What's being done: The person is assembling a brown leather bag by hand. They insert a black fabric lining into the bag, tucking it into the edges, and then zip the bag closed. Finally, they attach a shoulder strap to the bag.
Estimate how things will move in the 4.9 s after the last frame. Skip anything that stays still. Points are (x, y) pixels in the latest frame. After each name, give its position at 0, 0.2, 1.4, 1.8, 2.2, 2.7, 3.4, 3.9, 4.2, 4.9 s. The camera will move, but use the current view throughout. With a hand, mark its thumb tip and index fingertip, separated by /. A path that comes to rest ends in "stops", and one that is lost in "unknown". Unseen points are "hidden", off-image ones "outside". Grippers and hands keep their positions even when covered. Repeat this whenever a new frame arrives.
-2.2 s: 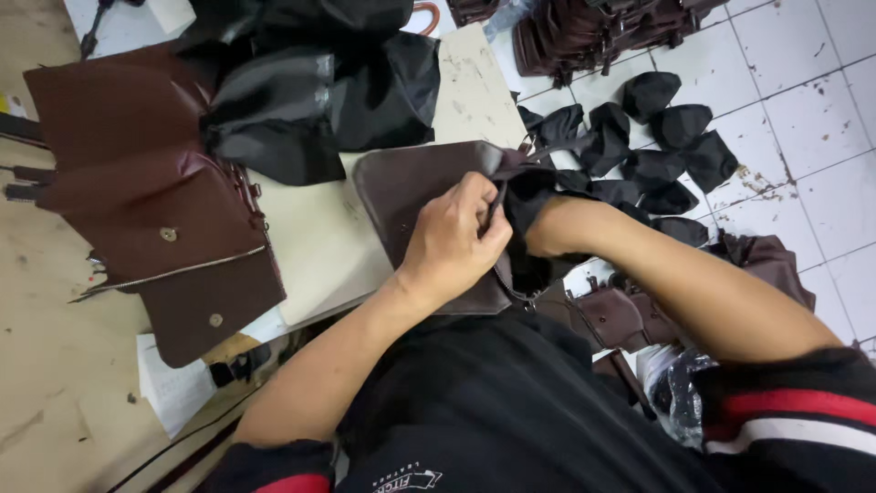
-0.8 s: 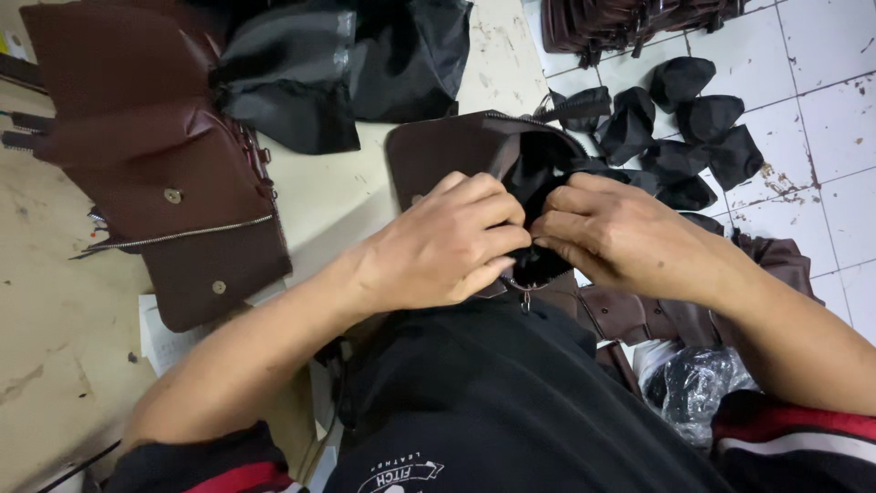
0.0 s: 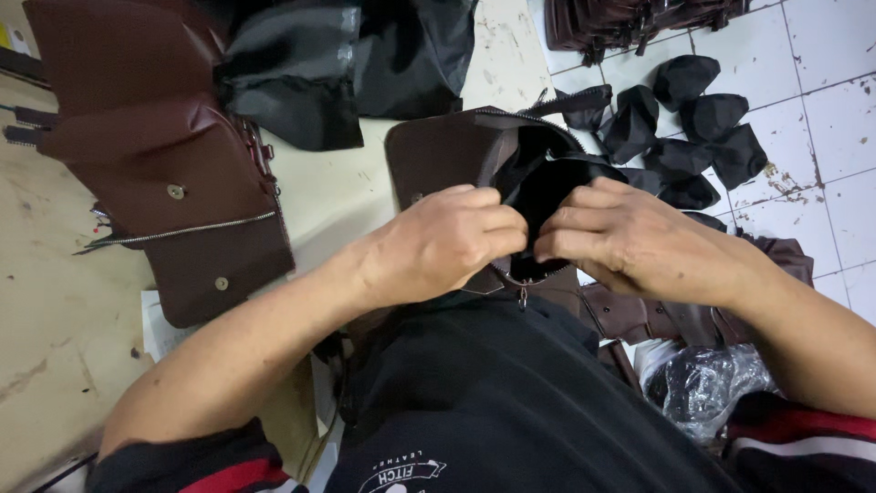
brown leather zipper bag: (482, 199) (481, 199) (497, 167) (499, 169) (503, 168) (507, 173) stops
black fabric bag lining: (550, 199) (543, 199) (555, 122) (557, 122) (560, 122) (564, 125) (568, 124) (570, 127) (568, 129) (563, 134)
left hand: (504, 240)/(517, 249) (478, 238)/(514, 244) (523, 211)/(527, 204) (526, 199)/(535, 205) (540, 197)/(538, 203) (534, 220)/(540, 208) (527, 193)/(524, 203) (517, 198)/(517, 214) (518, 199)/(520, 215) (528, 215)/(520, 215)
right hand: (566, 253)/(542, 259) (574, 273)/(554, 266) (556, 233)/(546, 214) (554, 231)/(548, 219) (558, 230)/(559, 217) (551, 233)/(550, 216) (557, 234)/(557, 216) (552, 234)/(560, 217) (554, 239)/(558, 221) (555, 241)/(554, 229)

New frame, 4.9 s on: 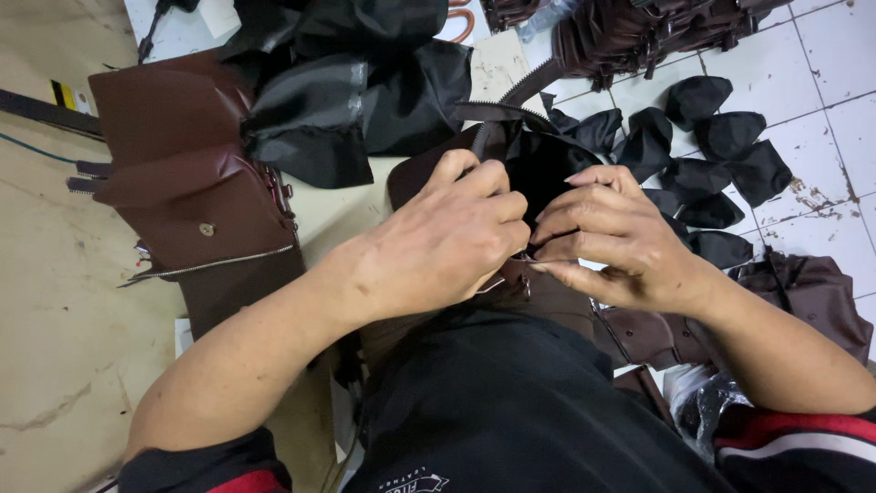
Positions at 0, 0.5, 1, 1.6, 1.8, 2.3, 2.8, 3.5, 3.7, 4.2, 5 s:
left hand: (514, 246)/(507, 246) (514, 254)/(500, 259) (519, 276)/(515, 253) (521, 274)/(520, 256) (522, 271)/(518, 257) (524, 269)/(522, 262) (526, 272)/(522, 266) (525, 269)/(522, 268) (527, 268)/(522, 270) (531, 268)/(529, 269) (526, 264)/(520, 265)
right hand: (538, 270)/(538, 259) (537, 267)/(542, 256) (537, 271)/(543, 258) (538, 273)/(529, 258) (539, 272)/(531, 259) (541, 276)/(530, 256) (543, 277)/(528, 255) (551, 277)/(533, 252) (554, 278)/(530, 258) (553, 264)/(537, 261) (549, 240)/(535, 248)

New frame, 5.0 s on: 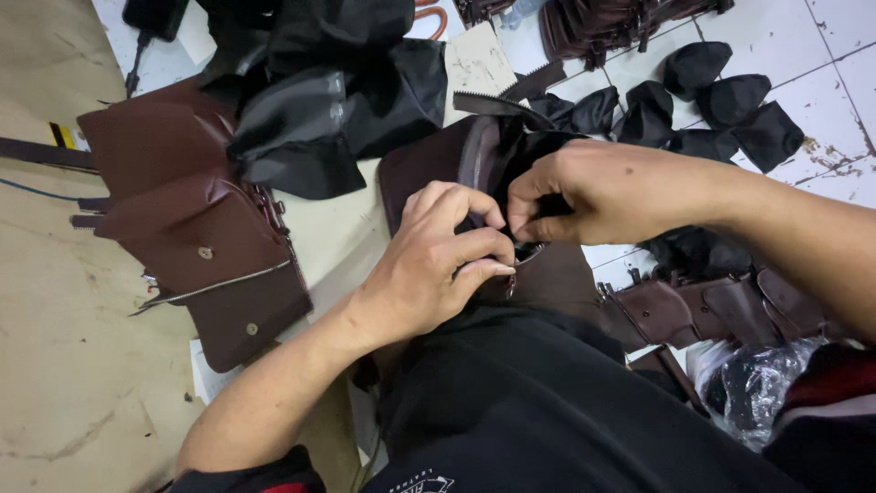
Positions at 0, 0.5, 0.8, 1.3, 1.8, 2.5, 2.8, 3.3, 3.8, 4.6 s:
left hand: (510, 261)/(505, 263) (507, 261)/(505, 257) (512, 262)/(505, 259) (515, 266)/(505, 258) (515, 267)/(510, 258) (507, 261)/(504, 262) (507, 259)/(505, 260) (509, 260)/(504, 262) (512, 265)/(506, 262) (512, 252)/(501, 244)
right hand: (533, 235)/(520, 243) (537, 284)/(507, 263) (528, 276)/(517, 263) (528, 275)/(522, 265) (543, 261)/(533, 228) (526, 224)/(537, 242) (522, 233)/(535, 247) (531, 251)/(525, 263) (537, 261)/(517, 268) (537, 261)/(510, 250)

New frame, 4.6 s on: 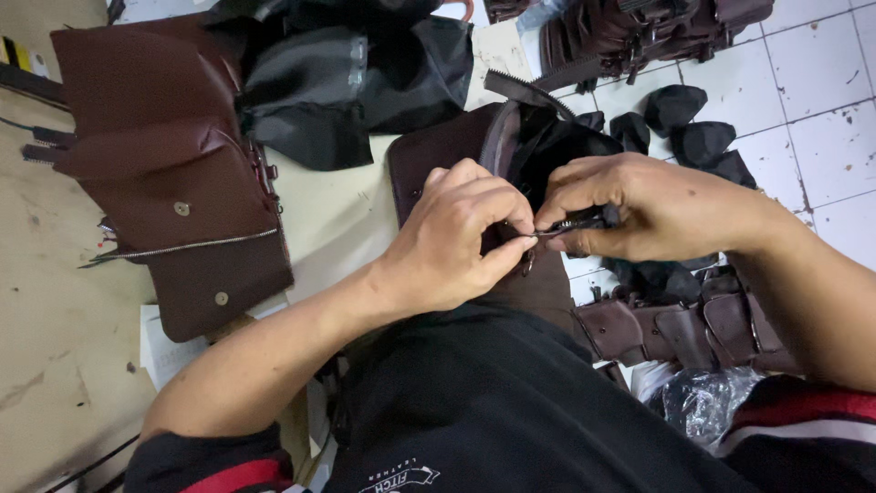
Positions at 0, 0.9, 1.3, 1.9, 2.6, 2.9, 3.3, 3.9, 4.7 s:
brown leather zipper bag: (500, 199) (494, 192) (487, 194) (491, 193) (498, 194) (498, 192) (510, 194) (523, 194) (520, 194)
black fabric bag lining: (545, 160) (526, 161) (525, 161) (525, 164) (532, 166) (537, 160) (557, 156) (576, 157) (573, 159)
left hand: (529, 244)/(520, 235) (514, 236)/(507, 218) (505, 232)/(515, 208) (510, 229)/(518, 217) (514, 229)/(522, 219) (520, 231)/(524, 217) (534, 235)/(529, 194) (554, 239)/(550, 211) (550, 240)/(550, 231)
right hand: (557, 255)/(529, 242) (545, 192)/(522, 203) (557, 205)/(522, 217) (558, 208)/(528, 226) (564, 209)/(528, 223) (542, 233)/(545, 233) (560, 233)/(550, 225) (573, 248)/(558, 230) (568, 241)/(563, 235)

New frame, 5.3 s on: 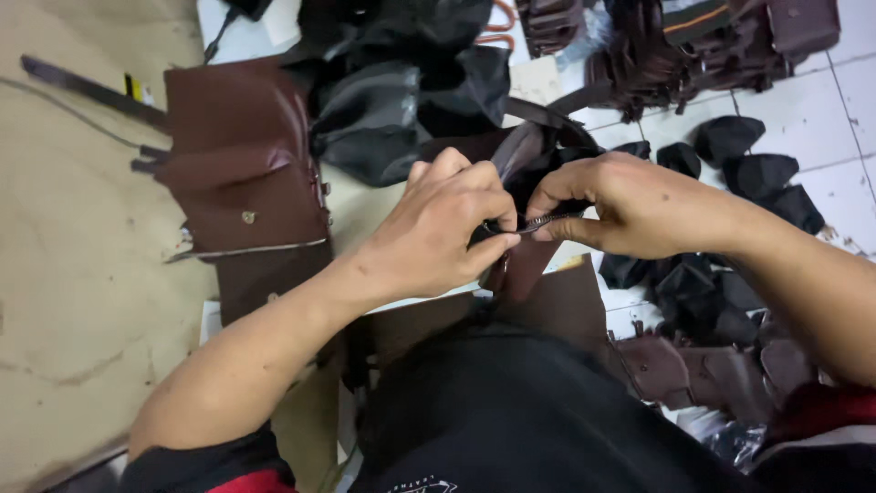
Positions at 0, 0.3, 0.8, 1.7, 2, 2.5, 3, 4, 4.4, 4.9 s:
brown leather zipper bag: (506, 208) (480, 212) (476, 215) (489, 259) (479, 246) (474, 244) (472, 243) stops
black fabric bag lining: (537, 178) (502, 179) (504, 186) (527, 238) (503, 225) (494, 230) (472, 220) (469, 219) (466, 224) (465, 225)
left hand: (513, 241)/(508, 234) (493, 251)/(485, 223) (497, 246)/(491, 235) (479, 268)/(474, 272) (444, 250)/(444, 246) (429, 247)/(435, 243) (455, 254)/(460, 241) (452, 245)/(456, 240) (449, 252)/(448, 246) (449, 250)/(450, 245)
right hand: (541, 241)/(530, 227) (518, 232)/(502, 221) (533, 216)/(524, 231) (549, 238)/(535, 223) (541, 254)/(528, 230) (541, 248)/(559, 241) (483, 246)/(469, 239) (495, 246)/(470, 241) (490, 256)/(460, 248) (491, 256)/(462, 250)

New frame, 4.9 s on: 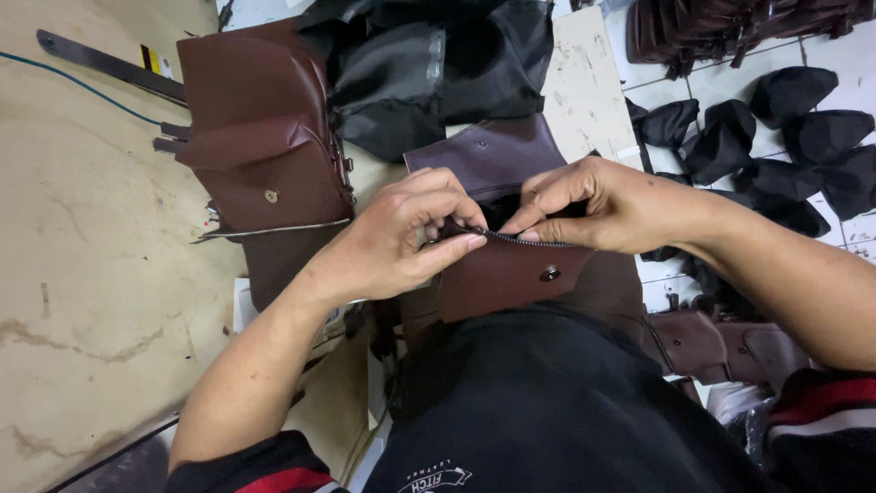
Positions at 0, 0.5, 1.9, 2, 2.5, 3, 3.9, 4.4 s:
brown leather zipper bag: (501, 233) (500, 233) (482, 241) (481, 242) (483, 249) (512, 236) (531, 236) (571, 248)
black fabric bag lining: (500, 212) (499, 213) (494, 207) (493, 207) (509, 213) (530, 258) (568, 233) (634, 220)
left hand: (482, 241)/(484, 235) (481, 241)/(488, 234) (482, 241)/(479, 221) (475, 244)/(470, 222) (488, 247)/(482, 246) (486, 282)/(496, 293) (504, 298)/(524, 241) (595, 287)/(584, 259)
right hand: (528, 245)/(496, 238) (527, 245)/(495, 239) (504, 253)/(490, 239) (506, 252)/(492, 241) (522, 255)/(506, 243) (538, 309)/(530, 290) (592, 293)/(579, 283) (670, 325)/(647, 276)

